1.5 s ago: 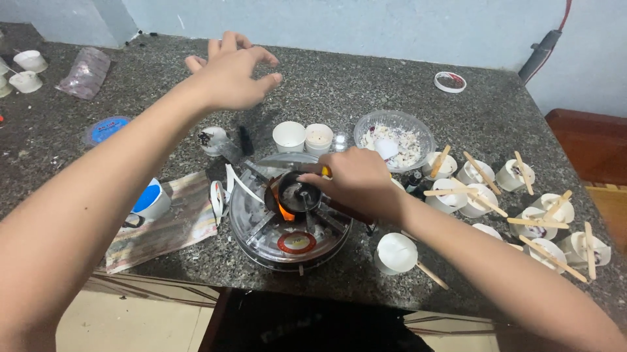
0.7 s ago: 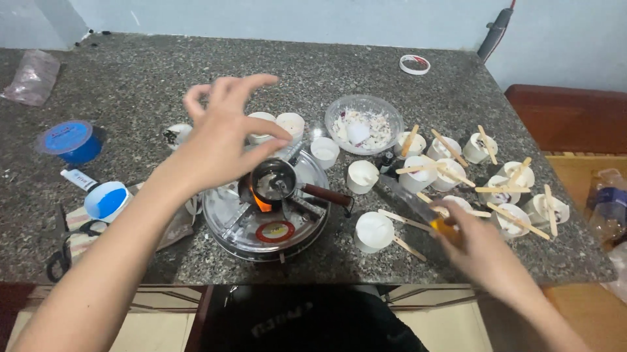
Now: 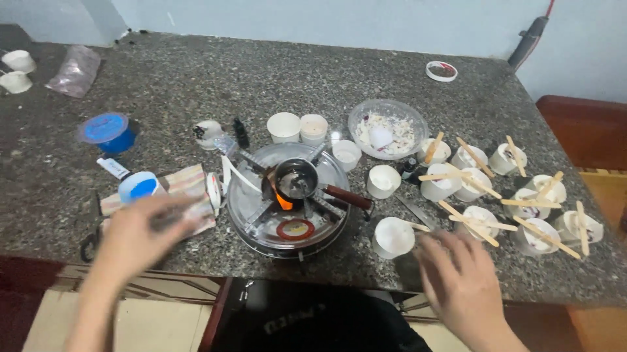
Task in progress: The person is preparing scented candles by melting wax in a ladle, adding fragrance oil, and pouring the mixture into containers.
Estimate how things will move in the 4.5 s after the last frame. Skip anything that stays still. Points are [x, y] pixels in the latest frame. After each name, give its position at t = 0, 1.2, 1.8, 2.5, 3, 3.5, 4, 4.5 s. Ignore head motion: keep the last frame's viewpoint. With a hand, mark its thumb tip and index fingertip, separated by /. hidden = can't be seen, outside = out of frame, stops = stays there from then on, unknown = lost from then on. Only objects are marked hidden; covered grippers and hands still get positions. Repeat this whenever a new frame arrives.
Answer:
left hand: [198, 223]/[200, 200] [118, 261]/[116, 248] [113, 241]/[110, 264] [88, 308]/[67, 259] [261, 228]/[257, 178] [294, 183]/[297, 184] [272, 174]/[277, 178] [260, 168]/[269, 174]
right hand: [416, 262]/[422, 237] [139, 250]/[124, 239] [138, 250]/[134, 249] unknown

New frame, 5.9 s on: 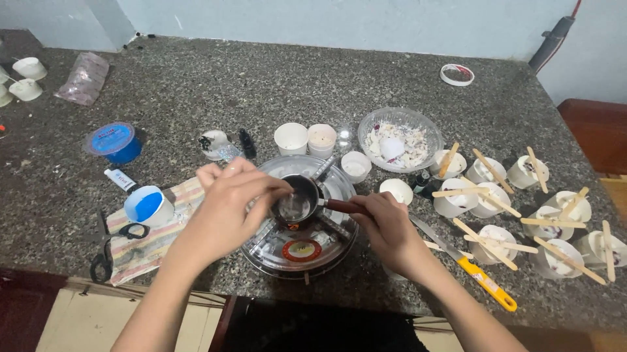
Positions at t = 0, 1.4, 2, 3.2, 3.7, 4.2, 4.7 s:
black ladle with wooden handle: [299, 199] [340, 193] [318, 196] [311, 192] stops
small metal spoon: [286, 195] [321, 184] [274, 193] [269, 199] [270, 201] [264, 189] [272, 206]
left hand: [276, 194]/[284, 197] [312, 189]/[322, 186] [248, 180]/[265, 184] [237, 195]/[254, 196] [245, 189]/[262, 194] [229, 182]/[249, 191] [254, 196]/[271, 200]
right hand: [356, 214]/[350, 205] [405, 224]/[394, 210] [379, 232]/[372, 214] [368, 229]/[363, 210] stops

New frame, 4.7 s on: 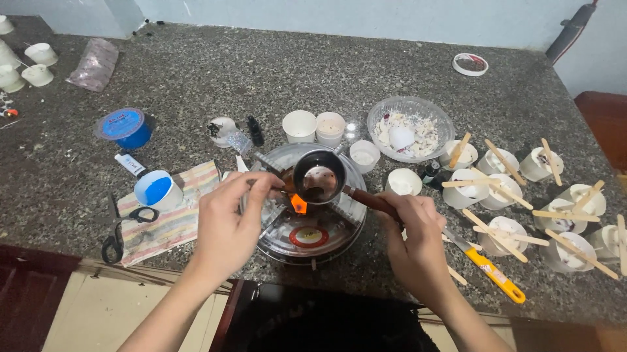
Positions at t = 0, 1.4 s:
small metal spoon: [282, 190] [302, 184]
left hand: [264, 179]/[281, 184] [292, 182]/[300, 185]

